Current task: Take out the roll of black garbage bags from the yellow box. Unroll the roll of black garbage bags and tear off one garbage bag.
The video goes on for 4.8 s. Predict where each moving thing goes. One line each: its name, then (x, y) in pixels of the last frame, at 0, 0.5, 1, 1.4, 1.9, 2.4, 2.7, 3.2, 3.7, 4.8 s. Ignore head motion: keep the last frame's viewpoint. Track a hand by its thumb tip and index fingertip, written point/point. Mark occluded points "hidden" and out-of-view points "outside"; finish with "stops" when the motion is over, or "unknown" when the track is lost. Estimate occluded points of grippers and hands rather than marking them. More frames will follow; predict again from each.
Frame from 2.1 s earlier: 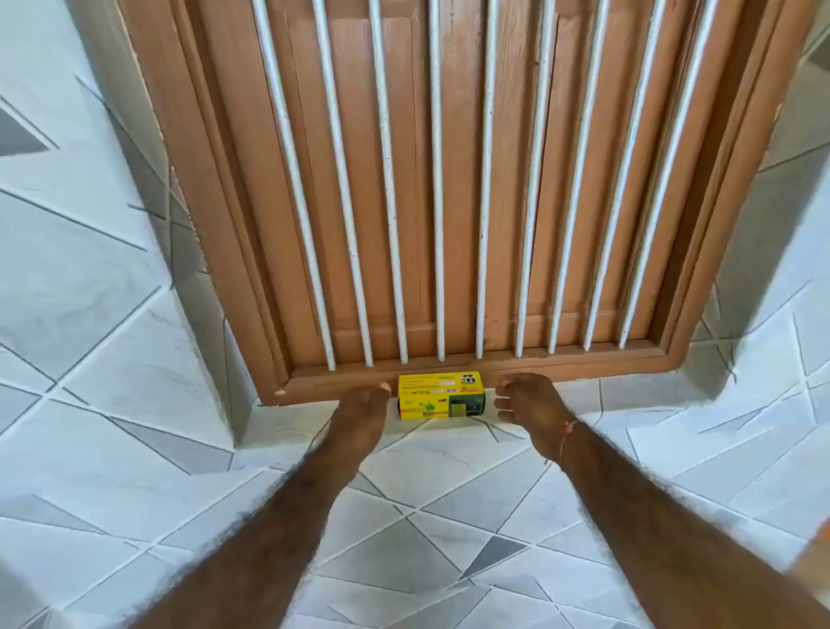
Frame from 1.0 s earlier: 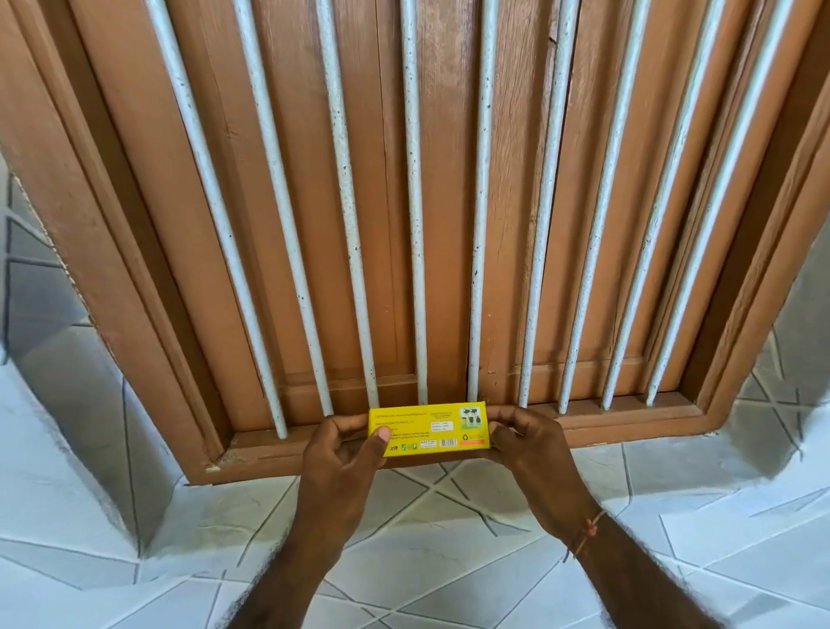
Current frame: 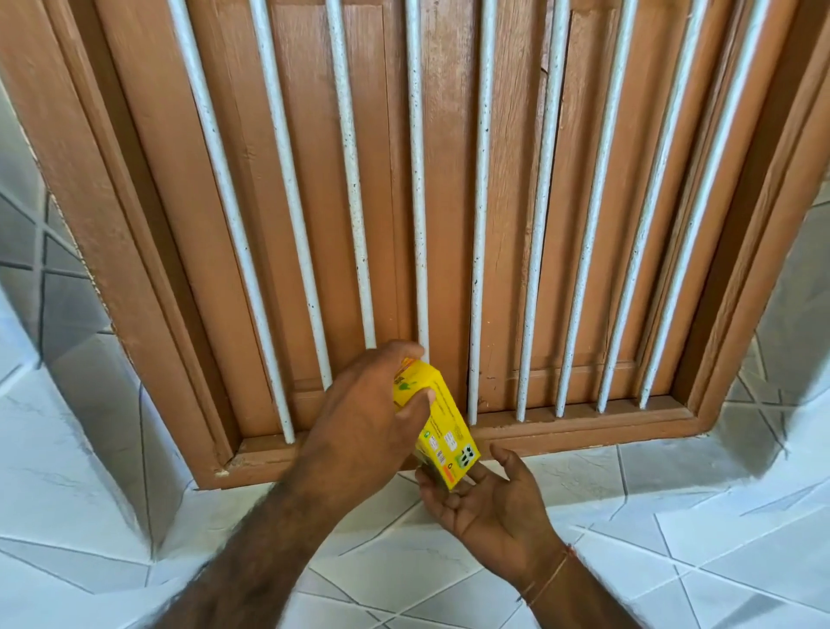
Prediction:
yellow cardboard box: (436, 423) (350, 465) (369, 479) (355, 486) stops
roll of black garbage bags: hidden (522, 438) (481, 458) (437, 469) (426, 481) (497, 547) outside outside hidden hidden
black garbage bag: hidden hidden hidden hidden hidden (444, 533) (485, 601) outside hidden hidden
left hand: (428, 384)/(425, 342) (298, 440)/(301, 438) (366, 443)/(359, 434) (446, 448)/(449, 420) (403, 451)/(417, 455) (431, 475)/(449, 492) (380, 496)/(404, 515) outside outside unknown
right hand: (481, 444)/(435, 447) (545, 434)/(537, 430) (496, 444)/(506, 405) (445, 439)/(460, 393) (406, 482)/(409, 460) (470, 517)/(441, 501) (601, 588)/(548, 574) outside unknown

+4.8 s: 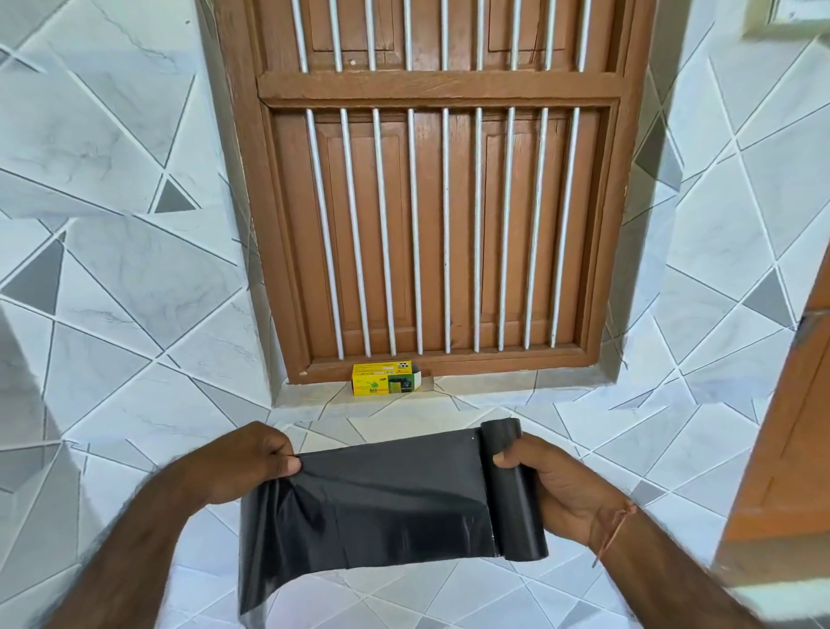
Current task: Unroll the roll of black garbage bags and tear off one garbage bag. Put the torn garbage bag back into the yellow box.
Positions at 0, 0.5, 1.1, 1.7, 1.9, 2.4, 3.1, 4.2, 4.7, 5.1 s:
yellow cardboard box: (384, 379) (384, 379) (384, 379) (384, 379) (384, 379) (384, 379) (384, 379) (413, 360) (394, 344) (404, 342)
roll of black garbage bags: (514, 489) (491, 496) (474, 481) (419, 477) (406, 486) (382, 490) (467, 451) (455, 326) (434, 327) (427, 329)
black garbage bag: (363, 508) (430, 552) (421, 546) (377, 537) (343, 540) (306, 565) (316, 517) (403, 406) (382, 392) (386, 389)
left hand: (302, 462)/(279, 478) (454, 461)/(458, 472) (429, 437)/(427, 454) (382, 435)/(380, 456) (362, 442)/(364, 457) (347, 438)/(339, 462) (343, 439)/(347, 448) (421, 372)/(420, 340) (404, 357)/(407, 322) (413, 357)/(416, 320)
right hand: (495, 465)/(475, 449) (466, 477)/(440, 459) (448, 428)/(442, 432) (397, 424)/(392, 430) (375, 442)/(373, 434) (360, 436)/(363, 437) (459, 414)/(466, 408) (460, 324)/(468, 316) (445, 327)/(449, 313) (427, 335)/(429, 318)

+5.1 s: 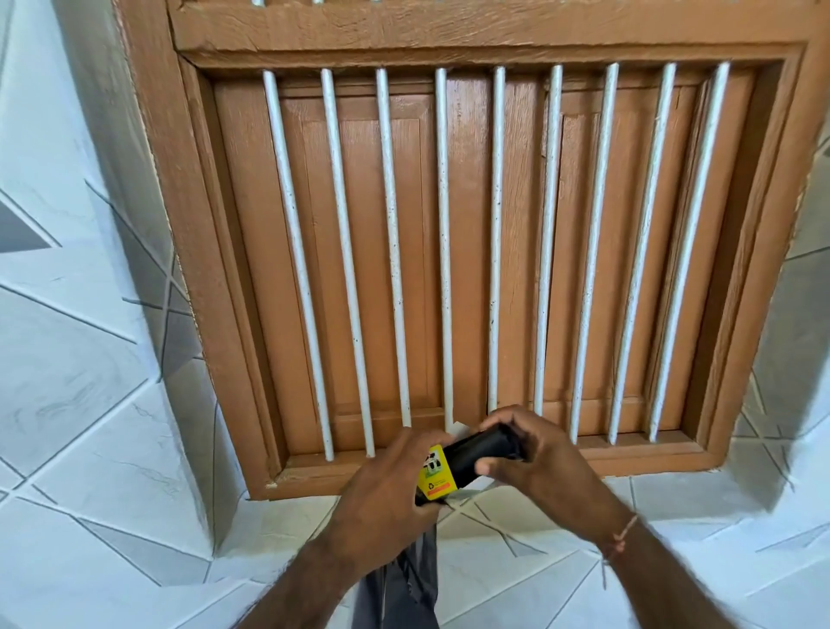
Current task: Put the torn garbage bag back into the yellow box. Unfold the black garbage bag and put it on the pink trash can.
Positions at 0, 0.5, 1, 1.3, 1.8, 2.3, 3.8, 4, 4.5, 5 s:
yellow cardboard box: (431, 475) (427, 465) (435, 458) (433, 457) (442, 468) (438, 503) stops
black garbage bag: (399, 584) (408, 566) (406, 560) (402, 565) (407, 579) (383, 616) outside outside hidden hidden
left hand: (447, 500)/(452, 435) (452, 491)/(446, 422) (454, 477)/(445, 404) (454, 469)/(445, 398) (460, 483)/(448, 416) (402, 509)/(393, 517) outside outside unknown
right hand: (473, 467)/(476, 434) (461, 461)/(475, 428) (453, 441)/(455, 444) (443, 449)/(441, 449) (464, 471)/(464, 457) (475, 480)/(478, 488) outside outside unknown

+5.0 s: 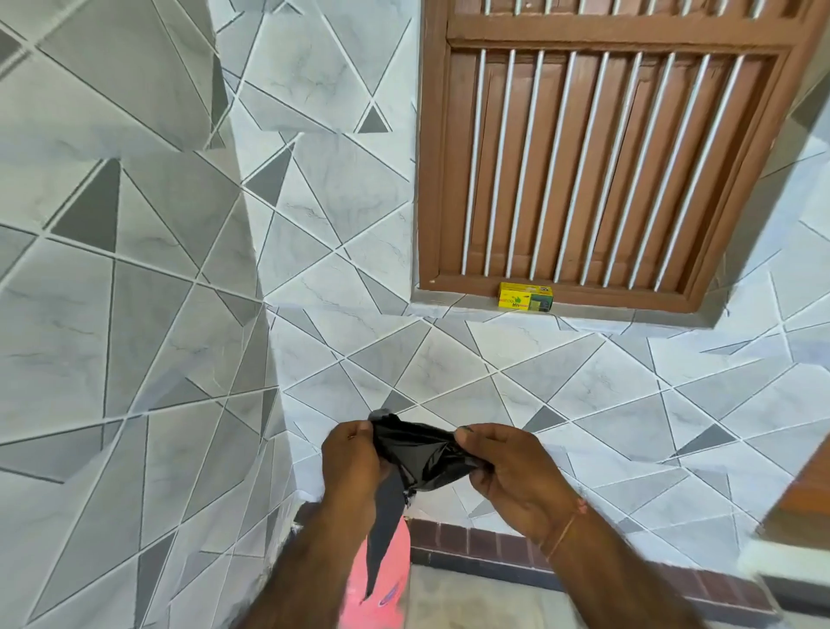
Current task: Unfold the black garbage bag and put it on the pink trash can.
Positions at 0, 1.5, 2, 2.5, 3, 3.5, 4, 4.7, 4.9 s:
black garbage bag: (418, 459) (449, 452) (470, 441) (462, 491) (419, 504) (389, 547) (408, 509) (418, 580) (424, 581)
left hand: (366, 428)/(385, 423) (371, 435)/(391, 440) (403, 410)/(427, 383) (365, 482)/(357, 474) (301, 452)/(312, 434) (282, 462)/(294, 454) (297, 472)/(296, 450) (311, 501)/(314, 481) (326, 514)/(335, 491)
right hand: (452, 437)/(456, 437) (515, 422)/(515, 427) (510, 418)/(518, 377) (535, 464)/(521, 457) (502, 502)/(521, 484) (451, 461)/(453, 457) (542, 467)/(535, 457) (545, 543)/(547, 536) (559, 536)/(556, 519)

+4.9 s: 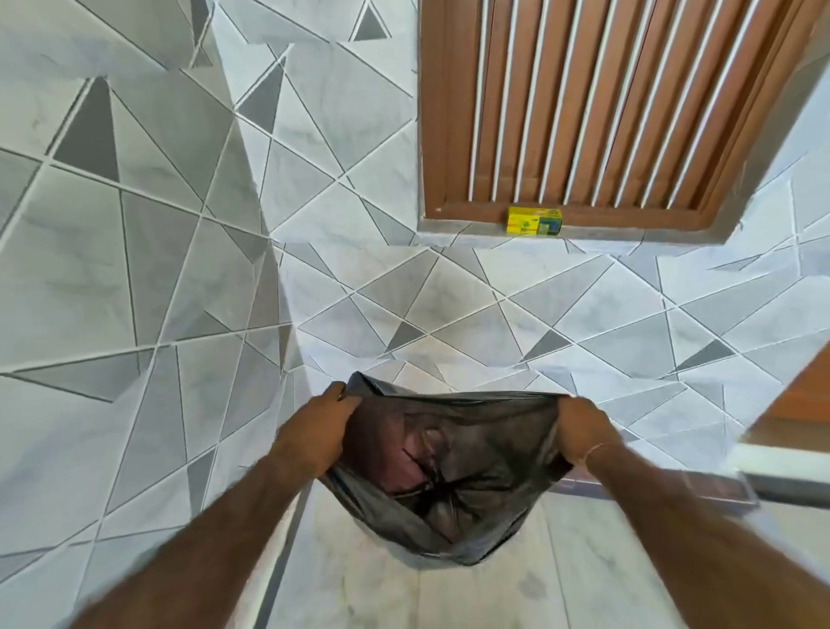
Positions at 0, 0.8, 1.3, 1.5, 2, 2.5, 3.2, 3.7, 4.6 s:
black garbage bag: (444, 469) (466, 423) (366, 373) (345, 364) (330, 364) (320, 380) (359, 378) (370, 391) (366, 411)
left hand: (353, 417)/(359, 399) (373, 398)/(359, 390) (282, 372)/(276, 350) (260, 370)/(259, 347) (251, 386)/(249, 368) (226, 381)/(254, 368) (305, 386)/(301, 379) (324, 405)/(323, 401) (354, 421)/(348, 405)
right hand: (564, 431)/(562, 418) (544, 387)/(540, 368) (458, 350)/(458, 333) (432, 345)/(433, 332) (410, 342)/(412, 325) (400, 339)/(388, 321) (415, 352)/(411, 328) (415, 377)/(404, 359) (385, 416)/(379, 406)

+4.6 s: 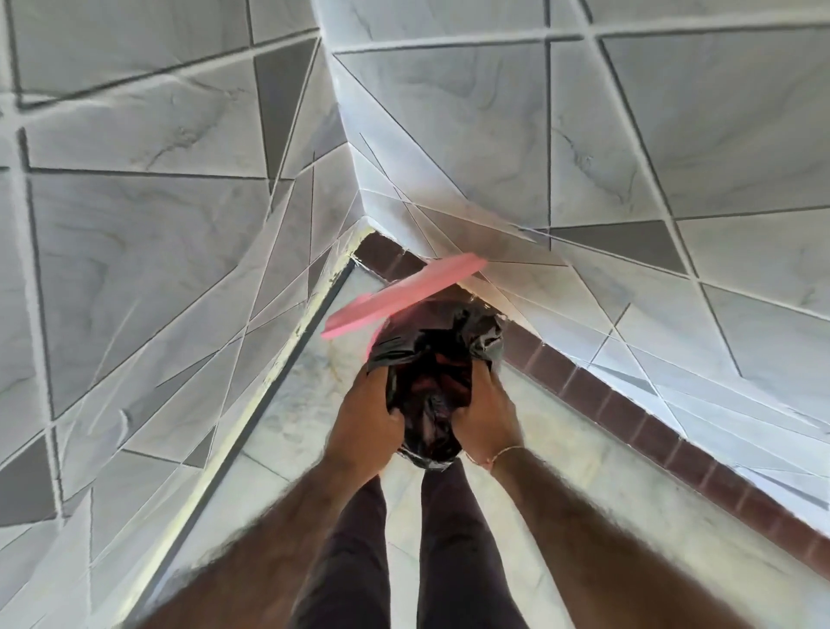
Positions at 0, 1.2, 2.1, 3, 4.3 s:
black garbage bag: (431, 379) (441, 404) (431, 366) (429, 366) (427, 392)
pink trash can lid: (405, 296) (405, 296) (405, 296) (405, 296) (416, 334)
left hand: (397, 404)/(399, 354) (381, 443)/(369, 408) (361, 345)/(355, 348) (370, 333)/(376, 351) (344, 339)/(341, 331)
right hand: (464, 409)/(463, 365) (508, 431)/(517, 407) (502, 329)/(502, 334) (485, 322)/(483, 340) (498, 275)/(483, 291)

